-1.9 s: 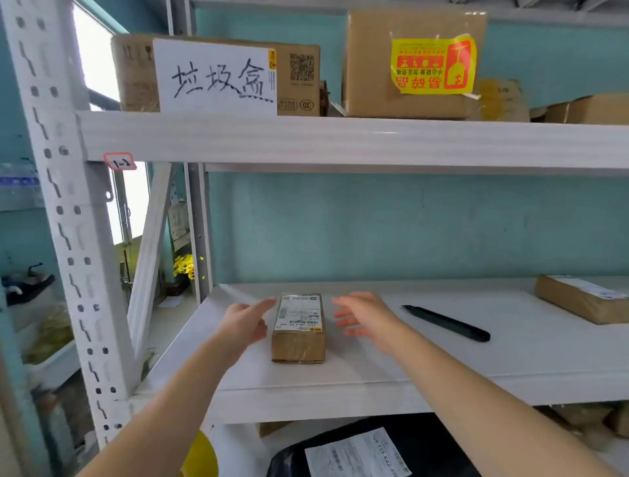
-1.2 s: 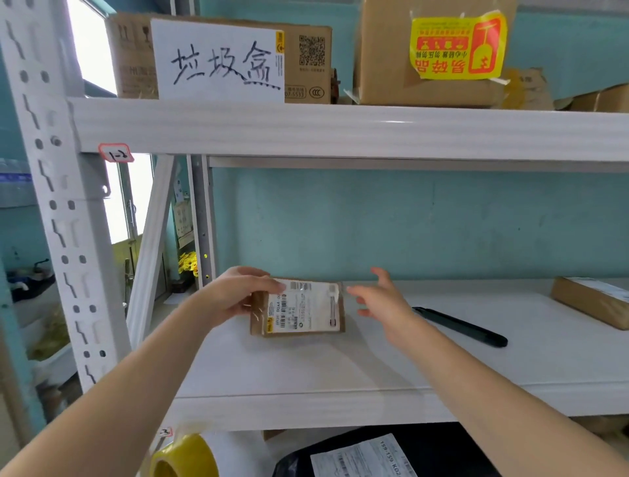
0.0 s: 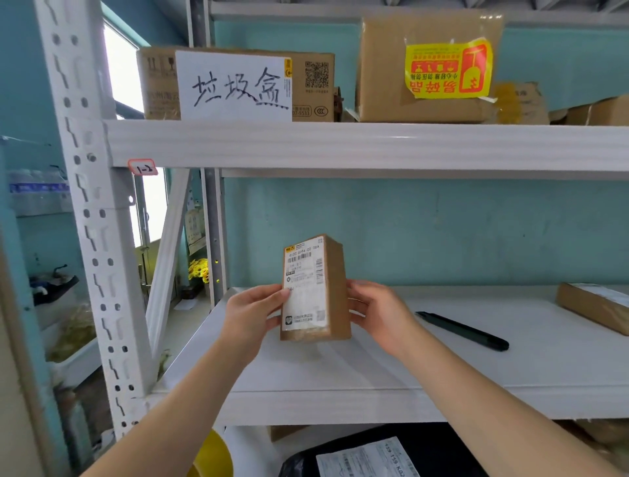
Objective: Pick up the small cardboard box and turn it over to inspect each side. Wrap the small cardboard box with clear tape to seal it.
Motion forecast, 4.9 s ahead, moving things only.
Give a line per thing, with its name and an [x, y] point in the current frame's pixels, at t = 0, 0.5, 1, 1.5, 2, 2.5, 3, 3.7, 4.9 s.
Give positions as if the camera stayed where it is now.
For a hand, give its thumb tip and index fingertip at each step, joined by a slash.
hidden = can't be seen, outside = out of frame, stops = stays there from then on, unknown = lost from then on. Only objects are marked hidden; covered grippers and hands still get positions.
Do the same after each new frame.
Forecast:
small cardboard box with white label: [314, 289] [325, 301] [326, 299] [328, 292] [305, 307] [309, 325] [301, 343] stops
yellowish roll of clear tape: [211, 458] [211, 458] [211, 458] [211, 458] [211, 458] [211, 458] [211, 458] outside outside
left hand: [287, 295]/[291, 290] [299, 277]/[331, 290] [299, 277]/[310, 290] [304, 289]/[300, 278] [305, 312]/[298, 308] [265, 323]/[263, 345] [249, 348]/[252, 354] [203, 444]/[153, 450] [194, 437]/[197, 445]
right hand: [348, 288]/[337, 285] [343, 281]/[323, 289] [341, 281]/[334, 293] [357, 285]/[351, 277] [342, 306]/[337, 310] [343, 306]/[341, 317] [339, 304]/[345, 336] [301, 294]/[298, 295] [235, 341]/[231, 350]

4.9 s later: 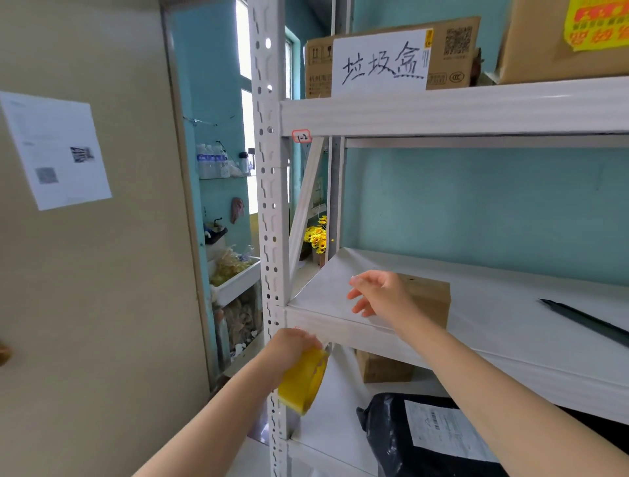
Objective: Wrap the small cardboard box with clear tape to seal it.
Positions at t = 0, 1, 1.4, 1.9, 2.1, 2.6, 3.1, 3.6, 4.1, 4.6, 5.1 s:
small cardboard box with white label: [418, 300] [418, 300] [418, 300] [418, 300] [418, 300] [418, 300] [418, 300] [418, 300] [418, 300] [405, 272] [418, 268]
yellowish roll of clear tape: [303, 379] [404, 294] [413, 274] [329, 235] [328, 233] [314, 231] [337, 240] [340, 244] [338, 237] [339, 239] [342, 242]
left hand: [317, 339]/[319, 344] [421, 278]/[423, 287] [404, 259]/[411, 282] [399, 236]/[358, 247] [391, 226]/[355, 240] [362, 240]/[331, 241] [360, 263]/[332, 260] [369, 274]/[352, 265] [372, 273]/[355, 265] [382, 278]/[364, 268] [387, 278]/[371, 270]
right hand: [353, 277]/[348, 284] [422, 264]/[431, 268] [442, 252]/[449, 255] [441, 226]/[450, 228] [465, 231]/[474, 233] [489, 251]/[497, 251] [463, 283]/[469, 285] [458, 297]/[461, 299] [458, 311]/[461, 288] [401, 299]/[421, 274] [373, 303]/[389, 281]

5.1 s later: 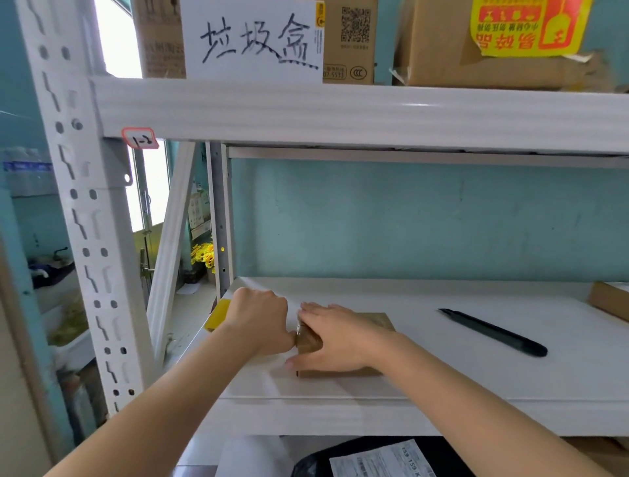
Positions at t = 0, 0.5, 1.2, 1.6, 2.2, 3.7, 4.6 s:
small cardboard box with white label: [344, 342] [345, 318] [340, 316] [354, 316] [353, 322] [353, 336] [353, 333]
yellowish roll of clear tape: [222, 319] [269, 339] [259, 300] [300, 321] [301, 320] [255, 337] [264, 339]
left hand: [296, 323]/[274, 316] [292, 293]/[259, 323] [309, 274]/[255, 276] [336, 279]/[297, 292] [339, 276]/[301, 292] [306, 317]/[266, 315] [314, 324]/[280, 315]
right hand: [283, 369]/[299, 328] [315, 339]/[316, 256] [333, 329]/[339, 261] [353, 308]/[357, 247] [326, 325]/[321, 249] [371, 359]/[368, 295] [324, 369]/[328, 300]

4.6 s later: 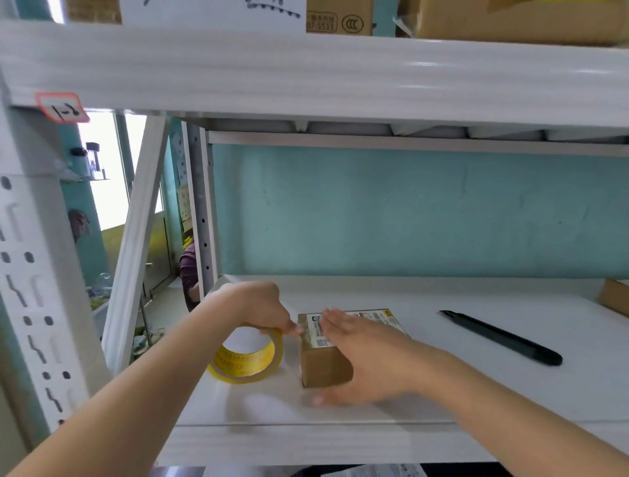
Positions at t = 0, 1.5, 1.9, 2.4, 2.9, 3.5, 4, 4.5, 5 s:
small cardboard box with white label: [346, 346] [346, 330] [353, 332] [362, 349] [377, 341] [328, 338] [361, 345] [371, 353] [362, 350]
yellowish roll of clear tape: [245, 352] [266, 355] [290, 351] [297, 348] [313, 339] [224, 340] [222, 350] [257, 355] [248, 333]
left hand: [302, 333]/[263, 324] [311, 296]/[279, 330] [326, 291]/[303, 327] [336, 285]/[312, 318] [299, 306]/[301, 338] [283, 299]/[237, 315] [273, 315]/[238, 322] [291, 326]/[282, 319] [302, 326]/[303, 317]
right hand: [313, 391]/[318, 306] [336, 363]/[332, 275] [340, 324]/[345, 241] [325, 356]/[310, 255] [367, 356]/[324, 251] [334, 367]/[345, 261] [378, 370]/[381, 293] [390, 375]/[383, 299] [313, 393]/[314, 310]

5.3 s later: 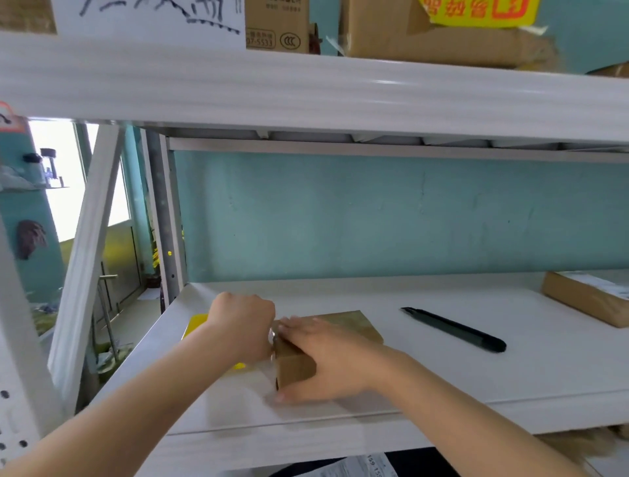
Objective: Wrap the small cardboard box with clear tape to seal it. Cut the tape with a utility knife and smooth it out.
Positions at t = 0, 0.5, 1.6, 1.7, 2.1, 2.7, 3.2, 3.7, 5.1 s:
small cardboard box with white label: [324, 349] [346, 343] [338, 346] stops
yellowish roll of clear tape: [206, 336] [212, 358] [217, 355] [217, 355] [199, 361] [196, 365] [198, 365] [178, 371] [216, 347]
black utility knife: [455, 329] [455, 329] [456, 322] [424, 314] [322, 339] [313, 330] [317, 335] [328, 300] hidden
left hand: [272, 329]/[263, 321] [252, 324]/[218, 335] [261, 315]/[224, 319] [260, 314]/[226, 320] [250, 315]/[220, 324] [248, 317]/[250, 323] [258, 322]/[250, 325] [230, 305]/[232, 312] [290, 273]/[288, 276]
right hand: [272, 395]/[272, 325] [311, 363]/[301, 320] [439, 323]/[444, 320] [406, 312]/[411, 308] [301, 331]/[309, 330] [292, 327]/[308, 332] [295, 334]/[311, 338] [295, 295]/[306, 298] [305, 301]/[307, 258]

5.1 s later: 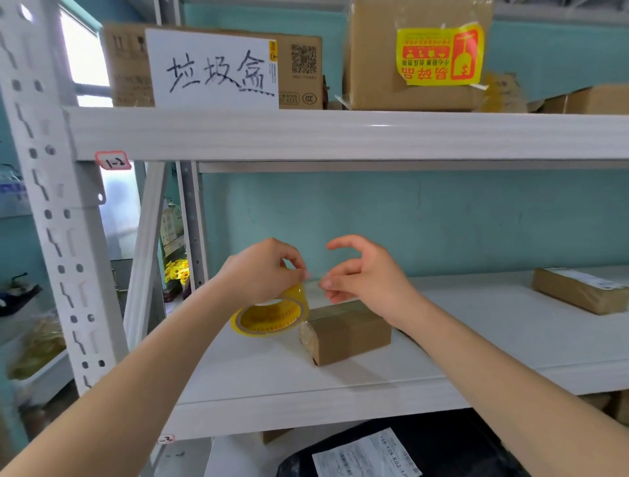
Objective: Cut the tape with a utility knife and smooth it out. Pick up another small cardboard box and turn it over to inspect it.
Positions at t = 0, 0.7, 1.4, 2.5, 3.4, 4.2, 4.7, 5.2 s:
yellowish roll of clear tape: [269, 311] [256, 309] [252, 321] [264, 366] hidden hidden hidden hidden
small cardboard box with white label: [582, 290] [582, 290] [582, 290] [582, 290] [582, 290] [582, 290] [582, 290] [580, 268]
left hand: [311, 267]/[309, 270] [301, 264]/[301, 256] [273, 308]/[269, 288] [338, 236]/[347, 248] outside [600, 238]/[611, 246] [603, 271]/[603, 279] [604, 271]/[594, 266]
right hand: [324, 287]/[324, 254] [306, 289]/[308, 289] [338, 292]/[327, 278] [448, 270]/[450, 267] outside outside outside [622, 277]/[623, 271]

